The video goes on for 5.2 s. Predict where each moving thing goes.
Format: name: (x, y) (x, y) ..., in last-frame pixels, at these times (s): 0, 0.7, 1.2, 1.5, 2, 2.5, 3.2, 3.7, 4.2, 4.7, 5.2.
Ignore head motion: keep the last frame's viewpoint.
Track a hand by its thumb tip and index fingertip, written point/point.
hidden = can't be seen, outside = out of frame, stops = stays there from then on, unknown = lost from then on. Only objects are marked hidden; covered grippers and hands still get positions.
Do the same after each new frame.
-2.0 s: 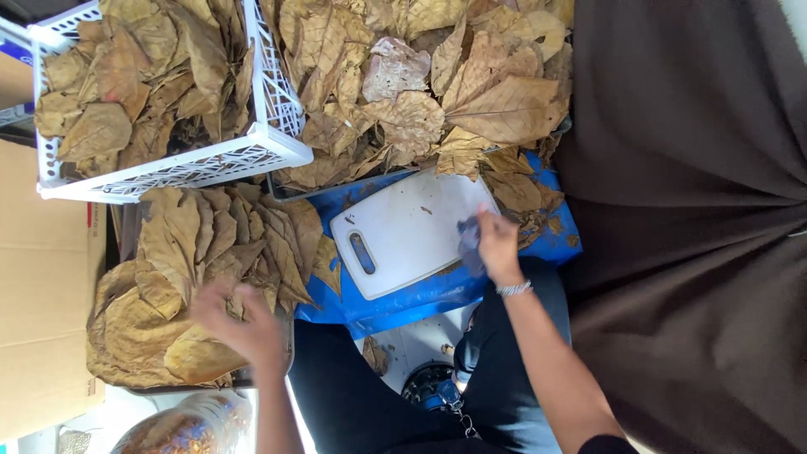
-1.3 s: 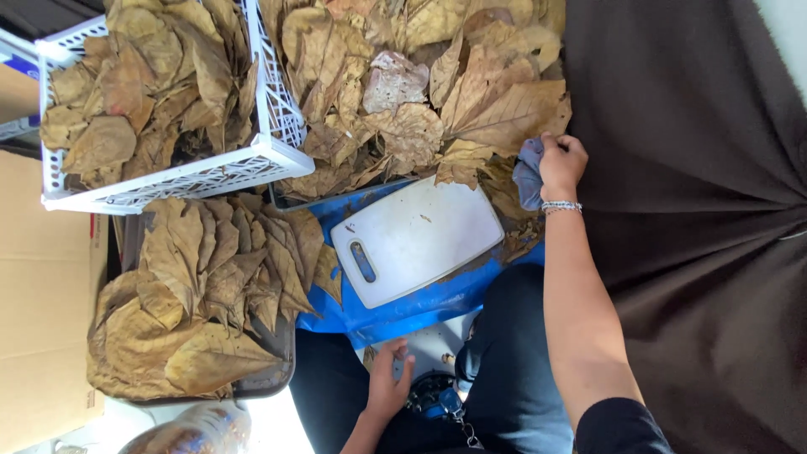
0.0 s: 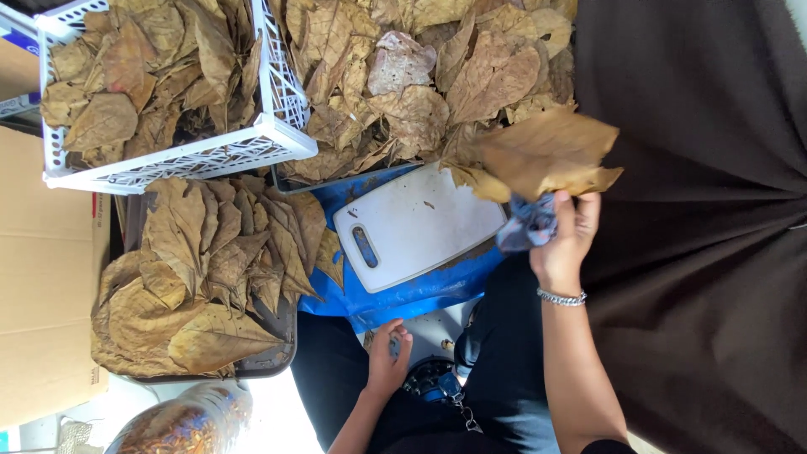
blue-grey cloth: (528, 223) (462, 249) (495, 217) (467, 250) (463, 248) (447, 225) (430, 235) (431, 233) (426, 231) (423, 226) (422, 224)
broad brown leaf with notched tip: (550, 153) (418, 235) (414, 225) (411, 218) (401, 222) (414, 217) (435, 220) stops
narrow yellow-brown leaf: (480, 180) (459, 189) (509, 178) (512, 188) stops
left hand: (410, 339)/(403, 321) (404, 260)/(403, 245) (405, 249)/(398, 240) (407, 246)/(396, 234) (394, 248)/(387, 237) (406, 248)/(403, 237) (407, 255)/(408, 252) (406, 255)/(407, 258) (408, 255)/(407, 257) (408, 253)/(406, 254) (410, 258)/(406, 244)
right hand: (561, 196)/(566, 188) (461, 235)/(461, 223) (506, 196)/(518, 179) (471, 230)/(476, 204) (466, 232)/(467, 217) (450, 217)/(454, 210) (414, 251)/(418, 236) (411, 251)/(401, 238) (422, 241)/(410, 233) (418, 238)/(411, 225) (415, 240)/(407, 225)

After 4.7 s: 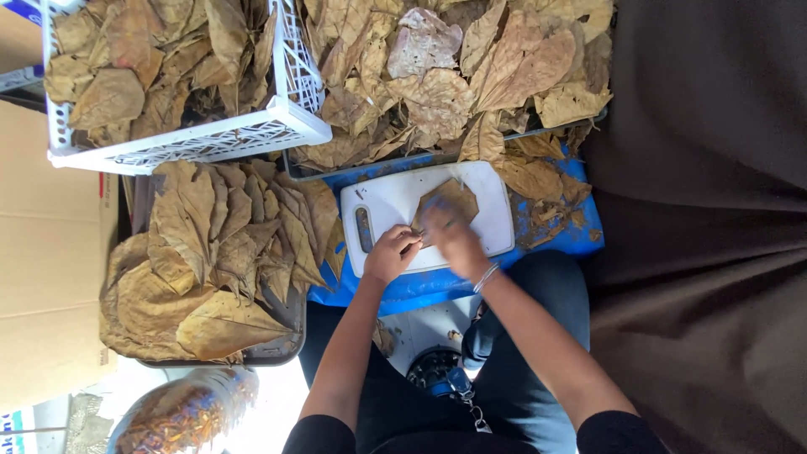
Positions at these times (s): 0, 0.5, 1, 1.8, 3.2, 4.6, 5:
blue-grey cloth: (436, 214) (435, 212) (433, 204) (452, 188) (436, 208) (419, 217) (423, 217)
right hand: (430, 226)/(424, 213) (427, 228)/(420, 212) (428, 223)/(422, 206) (440, 203)/(438, 183) (431, 221)/(426, 206) (414, 238)/(409, 218) (414, 238)/(411, 223)

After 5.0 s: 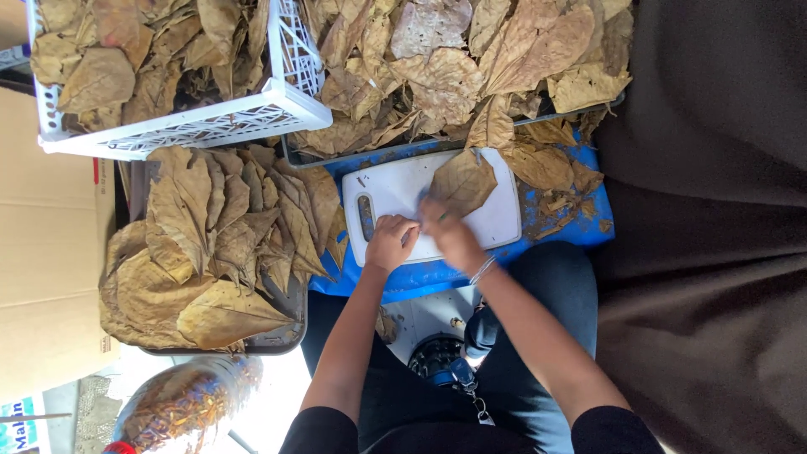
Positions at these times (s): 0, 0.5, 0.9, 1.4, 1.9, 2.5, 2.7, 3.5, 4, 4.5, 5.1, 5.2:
blue-grey cloth: (427, 206) (428, 210) (466, 171) (463, 171) (463, 169) (442, 191) (440, 200) (459, 187) (433, 224) (434, 225) (464, 181) (460, 182)
broad brown leaf with notched tip: (460, 185) (458, 185) (447, 194) (447, 203) (446, 204) (458, 202) (455, 201) (447, 203) (456, 198) (456, 198) (446, 203) (446, 204)
left hand: (417, 228)/(417, 229) (418, 229)/(412, 234) (423, 231)/(410, 237) stops
right hand: (418, 227)/(415, 212) (420, 228)/(416, 214) (454, 192)/(457, 180) (455, 192)/(454, 176) (451, 186)/(452, 172) (438, 206)/(432, 188) (432, 221)/(428, 203) (460, 186)/(460, 177) (440, 249)/(415, 218) (428, 220)/(433, 206) (455, 198)/(457, 191) (463, 189)/(466, 173)

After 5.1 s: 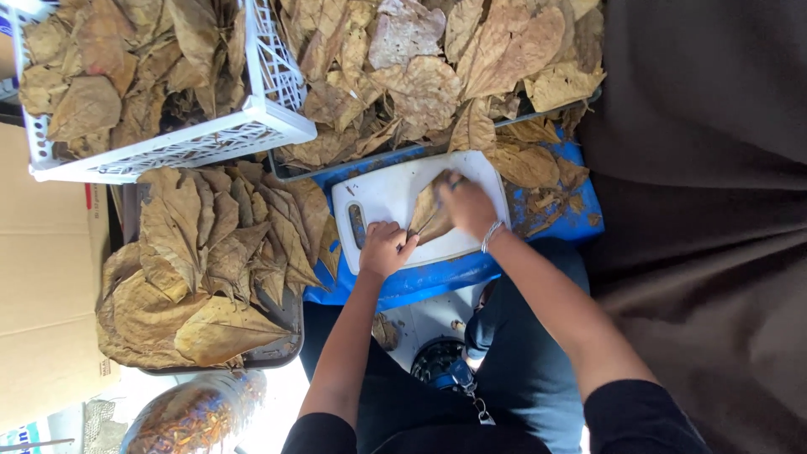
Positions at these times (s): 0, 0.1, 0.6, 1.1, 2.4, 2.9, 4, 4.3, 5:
blue-grey cloth: (453, 183) (449, 184) (466, 182) (461, 181) (425, 209) (424, 198) (490, 190) (507, 234) (463, 214)
left hand: (419, 235)/(399, 247) (420, 235)/(399, 246) (420, 235)/(398, 247) (420, 234)/(399, 246) (420, 233)/(399, 244) (420, 232)/(400, 243) (425, 241)/(404, 238) (420, 229)/(412, 228) (418, 227)/(413, 226)
right hand: (446, 199)/(447, 193) (453, 191)/(455, 175) (462, 190)/(470, 174) (452, 195)/(449, 181) (420, 228)/(417, 214) (417, 211)/(415, 203) (480, 183)/(475, 183) (517, 209)/(511, 211) (464, 210)/(460, 208)

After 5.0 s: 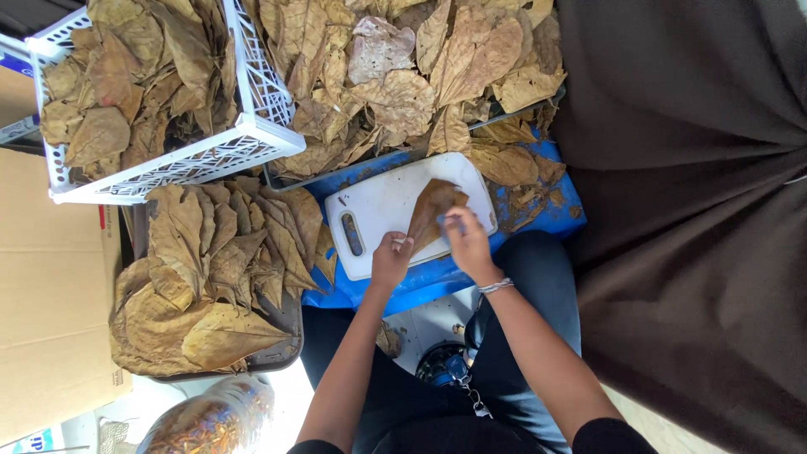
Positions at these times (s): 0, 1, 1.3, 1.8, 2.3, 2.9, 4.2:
left hand: (408, 239)/(403, 239) (412, 256)/(414, 250) (412, 261)/(415, 253) (410, 258)/(409, 253) (412, 257)/(407, 252) (409, 254)/(400, 255) (409, 251)/(398, 253)
right hand: (449, 219)/(444, 218) (413, 240)/(415, 230) (423, 229)/(428, 229) (425, 217)/(431, 214) (420, 219)/(427, 211) (404, 247)/(405, 238) (430, 194)/(436, 189)

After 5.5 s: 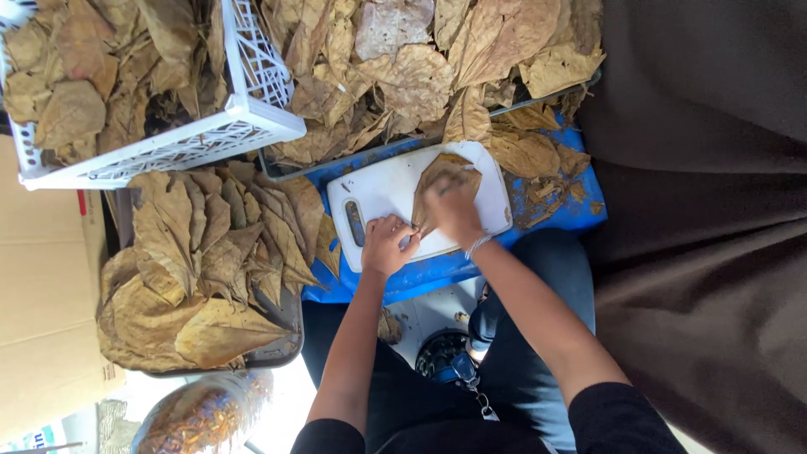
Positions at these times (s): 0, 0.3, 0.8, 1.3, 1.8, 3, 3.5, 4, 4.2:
broad brown leaf with notched tip: (445, 189) (446, 187) (443, 183) (448, 186) (463, 190) (431, 186) (432, 190) (430, 192) (434, 186)
right hand: (435, 206)/(436, 199) (415, 219)/(422, 216) (411, 225)/(416, 220) (411, 225)/(414, 219) (413, 225)/(419, 218) (436, 183)/(443, 182) (421, 189)/(425, 185) (420, 181)/(423, 175) (403, 208)/(401, 202)

